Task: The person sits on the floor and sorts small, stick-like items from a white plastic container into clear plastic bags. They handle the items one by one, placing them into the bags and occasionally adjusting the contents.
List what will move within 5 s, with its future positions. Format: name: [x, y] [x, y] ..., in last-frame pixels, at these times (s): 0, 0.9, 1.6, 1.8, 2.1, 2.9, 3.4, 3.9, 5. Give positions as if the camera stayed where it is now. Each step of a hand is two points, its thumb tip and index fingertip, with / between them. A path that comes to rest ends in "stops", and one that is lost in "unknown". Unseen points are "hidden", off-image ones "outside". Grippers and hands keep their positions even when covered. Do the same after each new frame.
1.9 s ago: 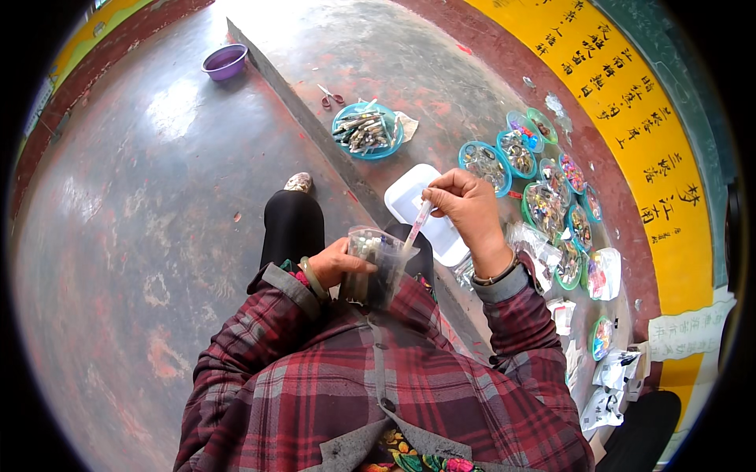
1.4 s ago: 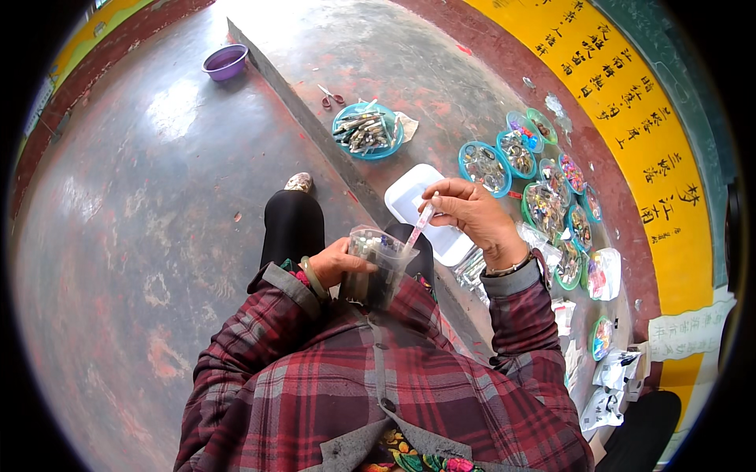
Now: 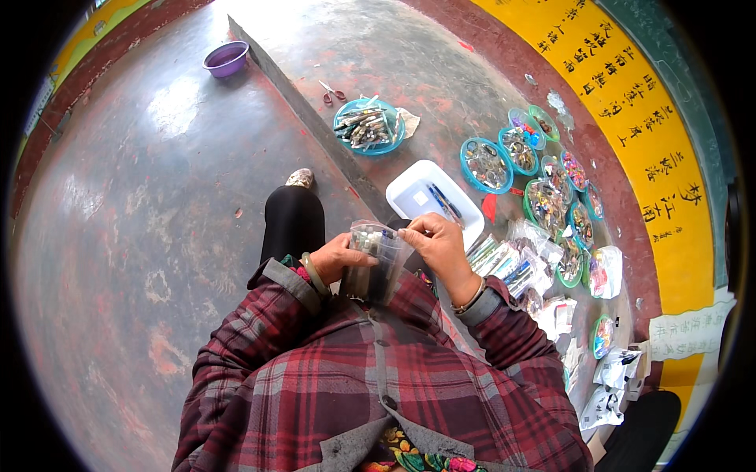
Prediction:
clear plastic bag of pens: [373, 263] [376, 263] [376, 269] [382, 278] [381, 270] [335, 229] [350, 229] [367, 232] [382, 255]
blue and clear pen: [439, 201] [439, 201] [439, 201] [439, 201] [439, 201] [439, 201] [439, 201] [442, 220] [449, 201]
left hand: [372, 262]/[386, 243] [371, 260]/[385, 237] [353, 301]/[392, 242] [346, 311]/[390, 240] [355, 297]/[394, 249] [316, 246]/[347, 215] [340, 240]/[357, 222] [360, 245]/[375, 221] [371, 264]/[392, 243]
right hand: [403, 233]/[410, 235] [413, 244]/[413, 231] [427, 250]/[423, 246] [431, 256]/[427, 252] [427, 242]/[418, 241] [441, 235]/[446, 229] [443, 230]/[445, 228] [457, 218]/[457, 219] [489, 165]/[482, 156]

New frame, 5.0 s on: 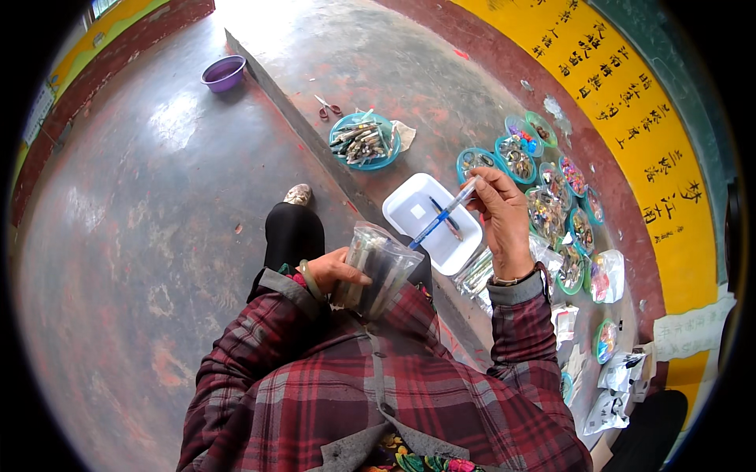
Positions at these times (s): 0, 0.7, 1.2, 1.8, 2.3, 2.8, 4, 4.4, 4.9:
clear plastic bag of pens: [376, 273] [376, 272] [373, 271] [377, 277] [374, 271] [368, 257] [379, 268] stops
blue and clear pen: [441, 217] [398, 248] [382, 284] hidden hidden hidden hidden hidden hidden
pink pen with yellow tip: [451, 227] [451, 227] [451, 227] [451, 227] [451, 227] [451, 227] [478, 217] [458, 221] [424, 228]
left hand: [365, 281]/[386, 260] [368, 281]/[388, 261] [369, 281]/[388, 260] [373, 286]/[386, 271] [365, 282]/[380, 263] [360, 266]/[375, 246] [371, 276]/[387, 258] stops
right hand: [480, 181]/[474, 171] [415, 218]/[416, 208] [409, 236]/[411, 240] [410, 247]/[409, 254] [441, 228]/[437, 224] [454, 239]/[459, 239] [509, 205]/[504, 200] unknown

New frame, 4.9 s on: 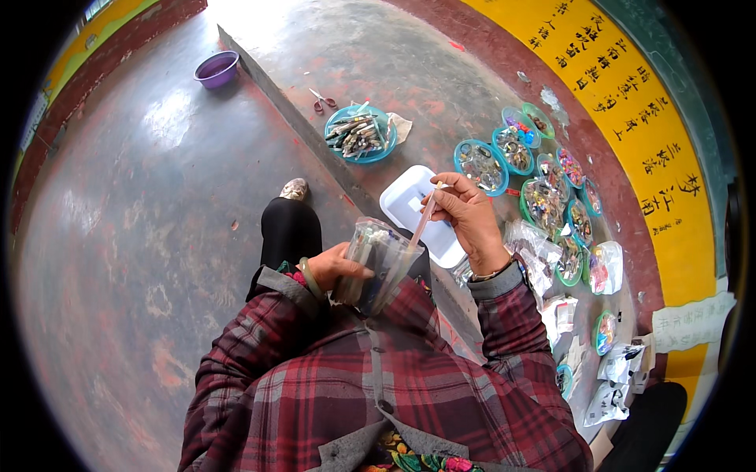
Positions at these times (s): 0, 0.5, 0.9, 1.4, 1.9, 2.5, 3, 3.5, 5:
clear plastic bag of pens: [377, 267] [375, 266] [377, 268] [376, 267] [376, 269] [373, 271] [369, 262] [358, 246] [376, 269]
pink pen with yellow tip: [423, 222] [407, 256] [407, 259] [405, 262] [396, 277] hidden hidden hidden hidden
dark blue pen: [437, 205] [437, 205] [437, 205] [437, 205] [437, 205] [437, 205] [437, 205] [437, 205] [433, 221]
left hand: [367, 274]/[385, 255] [371, 272]/[386, 256] [372, 275]/[389, 258] [370, 274]/[387, 257] [372, 275]/[388, 259] [372, 277]/[386, 263] [364, 270]/[374, 256] [357, 256]/[366, 236] [379, 263]/[388, 255]
right hand: [438, 191]/[433, 181] [419, 230]/[422, 223] [421, 231]/[425, 221] [424, 238]/[424, 225] [418, 249]/[415, 244] [411, 265]/[413, 254] [462, 225]/[467, 214] [445, 231]/[450, 227] [469, 195]/[463, 191]

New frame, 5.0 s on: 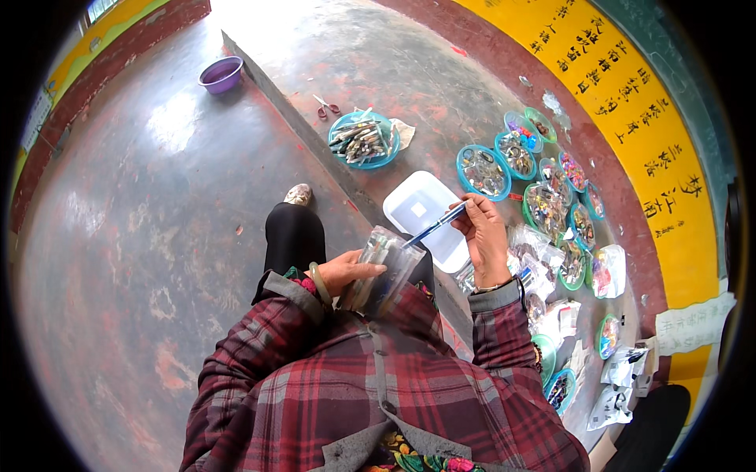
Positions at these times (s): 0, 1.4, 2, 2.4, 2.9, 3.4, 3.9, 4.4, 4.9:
clear plastic bag of pens: [379, 274] [376, 268] [375, 278] [383, 276] [408, 270] [516, 284] stops
left hand: [381, 267]/[391, 260] [378, 272]/[388, 256] [373, 302]/[384, 257] [374, 288]/[382, 259] [399, 264]/[404, 244] [351, 228]/[358, 232] [353, 234]/[359, 239] [355, 239]/[361, 244] [357, 240]/[363, 245]
right hand: [470, 200]/[464, 196] [417, 238]/[421, 221] [370, 314]/[362, 293] [377, 316]/[370, 304] [397, 303]/[390, 285] [500, 291]/[499, 287] [505, 281]/[506, 281] [504, 291]/[520, 286] [489, 293]/[509, 284]

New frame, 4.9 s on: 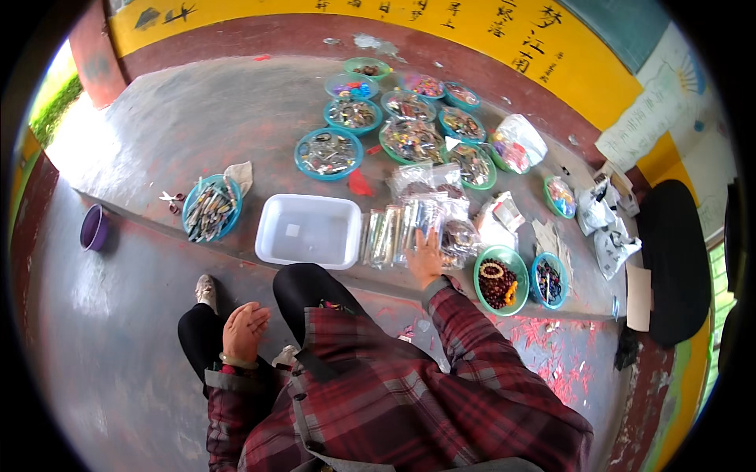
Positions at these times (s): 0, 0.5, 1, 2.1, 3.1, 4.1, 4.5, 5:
empty clear plastic bag: hidden hidden hidden hidden [491, 236] [453, 227] [445, 237] [443, 219]
left hand: [245, 306]/[255, 304] [223, 298]/[232, 302] [173, 314]/[177, 313] [170, 318]/[175, 319] [169, 318]/[174, 319] [186, 305]/[190, 305] [195, 305]/[199, 304] [194, 306]/[199, 307]
right hand: [406, 252]/[419, 231] [431, 281]/[436, 270] [490, 247]/[490, 248] [501, 229]/[496, 231] [474, 242]/[475, 244] [446, 248]/[444, 242] [429, 251]/[433, 252] [435, 234]/[440, 241]

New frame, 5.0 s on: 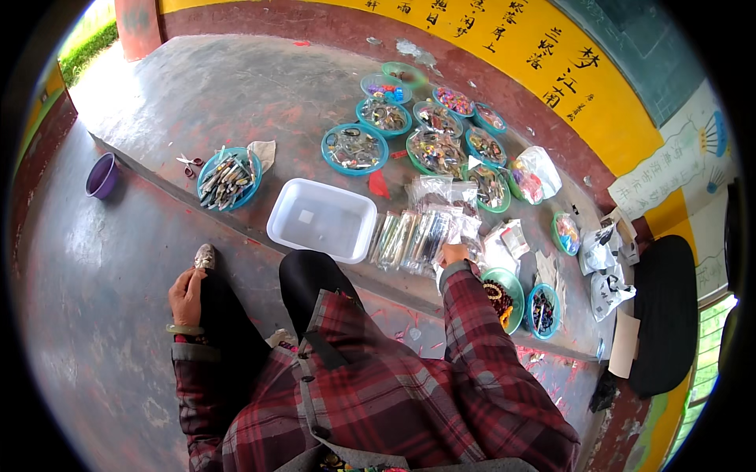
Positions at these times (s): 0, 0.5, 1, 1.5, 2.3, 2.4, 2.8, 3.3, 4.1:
empty clear plastic bag: [456, 234] [503, 200] [470, 226] [441, 208] [266, 283] [269, 286] [269, 286] [275, 293] [278, 300]
left hand: [198, 269]/[203, 271] [198, 271]/[201, 271] [198, 270]/[203, 272] [201, 270]/[205, 268] [271, 300]/[273, 297] [272, 300]/[276, 296] [270, 302]/[277, 299] [266, 299]/[266, 295] [257, 306]/[262, 290]
right hand: [445, 246]/[449, 254] [486, 210]/[489, 215] [459, 236]/[462, 240] [433, 219]/[428, 223] [278, 298]/[278, 300] [280, 298]/[280, 300] [282, 301]/[283, 300] [288, 293]/[288, 292] [288, 285]/[282, 275]

